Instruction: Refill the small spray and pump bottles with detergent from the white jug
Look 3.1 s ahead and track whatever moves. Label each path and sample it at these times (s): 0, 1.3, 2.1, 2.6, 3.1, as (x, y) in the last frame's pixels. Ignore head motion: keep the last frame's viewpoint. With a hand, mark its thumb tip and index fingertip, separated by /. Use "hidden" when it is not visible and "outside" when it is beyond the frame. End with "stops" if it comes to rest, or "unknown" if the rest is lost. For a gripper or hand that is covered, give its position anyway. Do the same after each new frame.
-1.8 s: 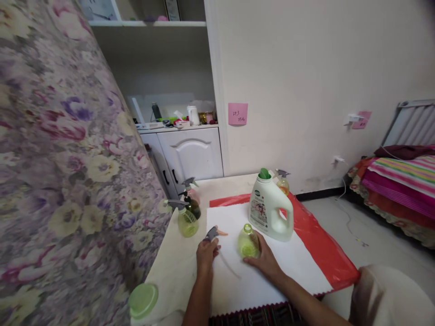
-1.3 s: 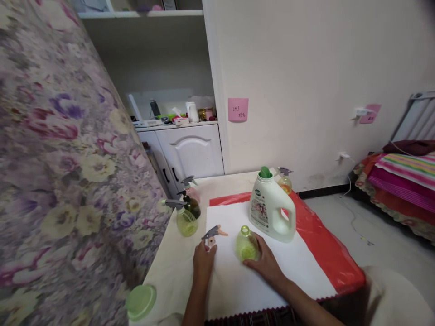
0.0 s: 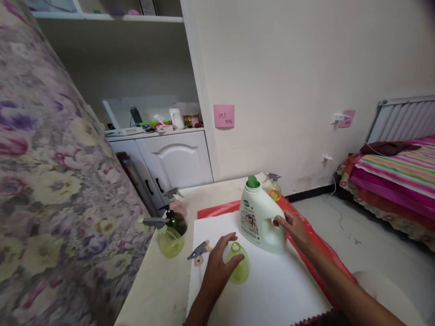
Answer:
white detergent jug: (260, 218) (296, 247) (321, 263) (314, 262) (313, 257)
left hand: (239, 257)/(237, 237) (239, 256)/(240, 243) (241, 257)/(243, 246) stops
right hand: (277, 217)/(276, 222) (297, 226)/(310, 239) (301, 250)/(290, 235) (289, 248)/(283, 242) (285, 246)/(281, 237)

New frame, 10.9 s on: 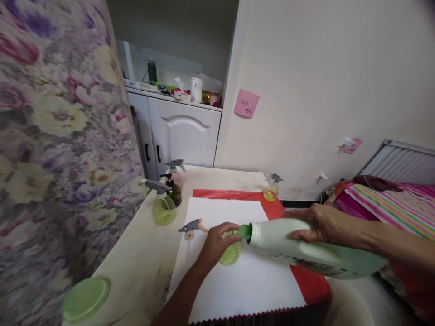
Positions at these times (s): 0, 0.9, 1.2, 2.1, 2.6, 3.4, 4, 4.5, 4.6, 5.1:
white detergent jug: (315, 246) (315, 246) (315, 246) (315, 247) (315, 247) (315, 247) (309, 256) (307, 242) (300, 229) (255, 195)
round yellow-green bottle: (230, 248) (230, 248) (230, 248) (231, 249) (230, 248) (231, 248) (233, 246) (234, 244) (234, 243) (235, 239)
right hand: (294, 237)/(286, 225) (294, 237)/(285, 226) (294, 237)/(281, 222) (293, 236)/(281, 219) (294, 237)/(282, 221) (294, 237)/(283, 221) (297, 241)/(286, 233) (306, 218)/(296, 209) (309, 205)/(298, 200) (280, 189)/(270, 186)

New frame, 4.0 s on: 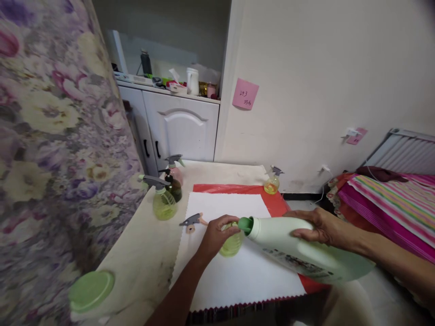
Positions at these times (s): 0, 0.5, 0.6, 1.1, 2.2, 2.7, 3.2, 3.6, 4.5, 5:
white detergent jug: (307, 248) (305, 235) (298, 222) (253, 190) (248, 193) stops
grey and peach spray head: (193, 220) (193, 220) (193, 220) (193, 220) (193, 220) (193, 220) (193, 220) (194, 222) (194, 213) (181, 205)
left hand: (239, 228)/(241, 223) (238, 228)/(241, 222) (238, 228)/(241, 221) (235, 231)/(239, 223) (235, 226)/(238, 219) (236, 231)/(238, 219) (224, 222)/(225, 215) (187, 226)/(188, 229) (195, 219)/(193, 231) (197, 208)/(193, 203)
right hand: (295, 233)/(285, 226) (305, 211)/(295, 202) (309, 197)/(297, 193) (279, 182)/(269, 179) unknown

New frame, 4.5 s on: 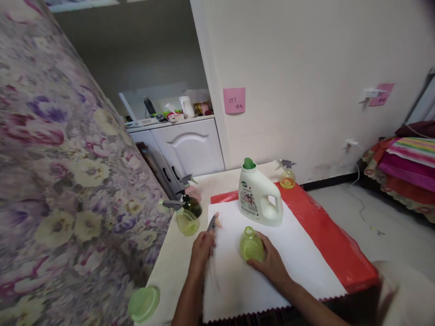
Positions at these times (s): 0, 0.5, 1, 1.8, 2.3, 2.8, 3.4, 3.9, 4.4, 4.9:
grey and peach spray head: (213, 224) (193, 221) (209, 215) (239, 228) (240, 229) (240, 229) (242, 228) (240, 228) (244, 227) (238, 223)
left hand: (213, 230)/(214, 241) (201, 223)/(199, 219) (214, 218)/(211, 212) (247, 234)/(243, 225) (247, 236)/(241, 227) (246, 236)/(242, 230) (247, 236)/(243, 229) (244, 234)/(245, 226) (247, 235)/(246, 232) (242, 230)/(244, 224)

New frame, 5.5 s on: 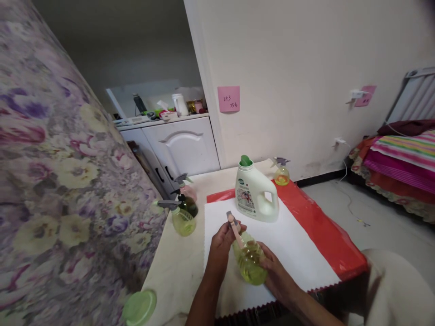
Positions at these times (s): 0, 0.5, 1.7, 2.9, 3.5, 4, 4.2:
grey and peach spray head: (232, 223) (230, 223) (224, 225) (225, 224) (229, 218) stops
right hand: (261, 259)/(250, 243) (259, 241)/(241, 255) (253, 242)/(240, 264) (257, 239)/(242, 253) (259, 239)/(244, 260) (259, 239)/(244, 261) (259, 240)/(241, 255)

